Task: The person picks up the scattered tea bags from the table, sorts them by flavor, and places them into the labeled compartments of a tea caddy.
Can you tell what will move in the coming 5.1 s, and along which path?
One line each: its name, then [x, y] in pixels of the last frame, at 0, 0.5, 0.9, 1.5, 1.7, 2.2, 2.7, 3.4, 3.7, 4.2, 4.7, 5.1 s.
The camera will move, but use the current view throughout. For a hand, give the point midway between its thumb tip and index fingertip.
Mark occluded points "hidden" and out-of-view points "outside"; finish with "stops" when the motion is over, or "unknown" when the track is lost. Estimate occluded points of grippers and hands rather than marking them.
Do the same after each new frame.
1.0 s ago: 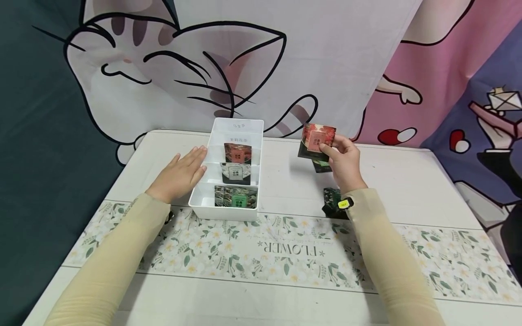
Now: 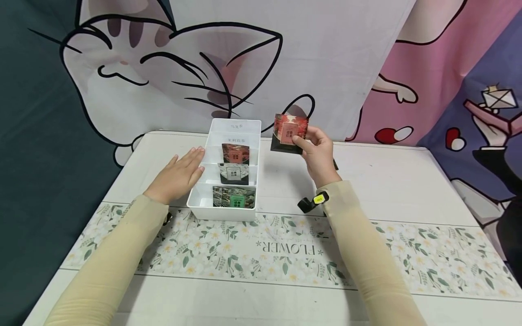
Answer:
red tea bag: [290, 134] [276, 133] [261, 136] [250, 139] [246, 140] [240, 143] [239, 145] [237, 154] stops
right hand: [295, 131] [282, 131] [267, 134] [256, 139] [254, 139] [247, 140] [247, 146] [246, 153] [244, 154] [244, 152] [249, 148] [260, 144]

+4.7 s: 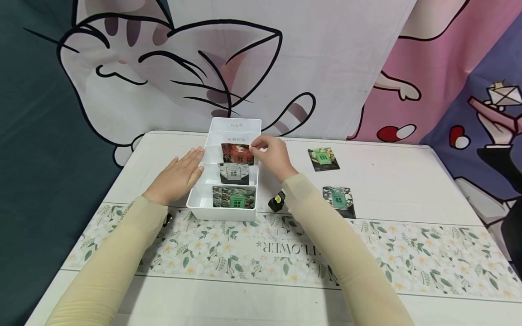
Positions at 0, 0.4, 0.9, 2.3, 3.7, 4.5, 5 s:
dark green tea bag: [339, 202] [339, 202] [339, 202] [339, 202] [336, 203] [332, 199] [328, 189]
right hand: [249, 148] [260, 144] [281, 148] [322, 172] [339, 191] [336, 186] [334, 175]

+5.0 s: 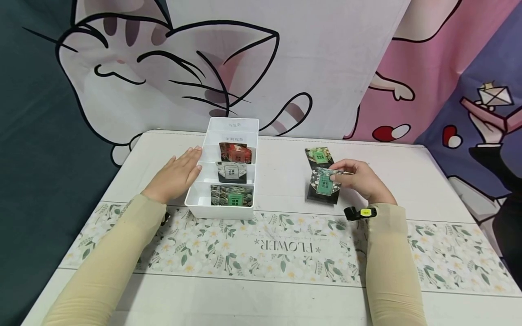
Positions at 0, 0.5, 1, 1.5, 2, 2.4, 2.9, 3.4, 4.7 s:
dark green tea bag: [325, 186] [322, 176] [317, 173] [309, 171] [299, 167] [293, 159] [284, 148] [275, 136] [244, 122]
right hand: [330, 174] [330, 165] [324, 160] [316, 159] [306, 154] [299, 147] [292, 136] [281, 124] [247, 108]

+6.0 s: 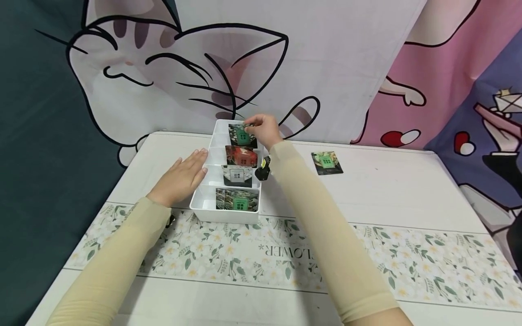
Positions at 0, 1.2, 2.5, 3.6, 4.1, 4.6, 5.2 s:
right hand: [243, 125] [248, 130] [256, 131] [292, 131] [312, 139] [326, 150] [334, 156]

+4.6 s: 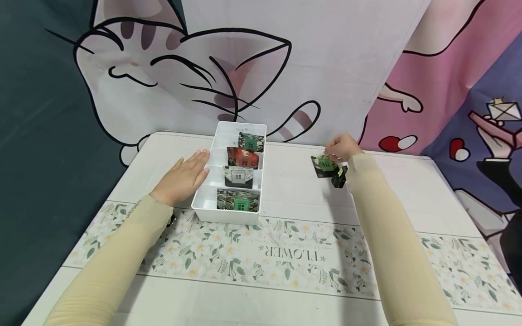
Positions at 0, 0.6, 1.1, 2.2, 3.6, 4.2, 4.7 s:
light green tea bag: [325, 166] [325, 166] [326, 166] [325, 165] [321, 158] [318, 156] [313, 153]
right hand: [325, 153] [334, 159] [332, 164] [329, 161] [327, 150] [326, 151] [321, 148]

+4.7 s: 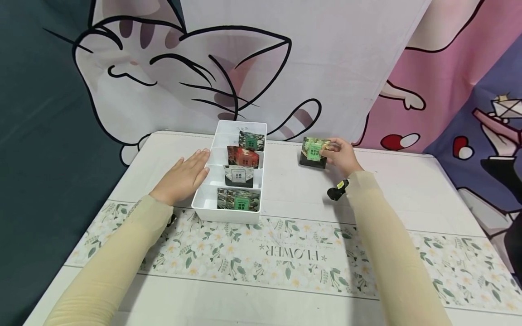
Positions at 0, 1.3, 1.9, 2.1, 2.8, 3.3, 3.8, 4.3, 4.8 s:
light green tea bag: [314, 152] [296, 133] [287, 128] [283, 126] [271, 116] [258, 114] [252, 119] [253, 125] hidden
right hand: [322, 146] [305, 128] [297, 122] [293, 120] [279, 109] [266, 106] [260, 112] [260, 118] unknown

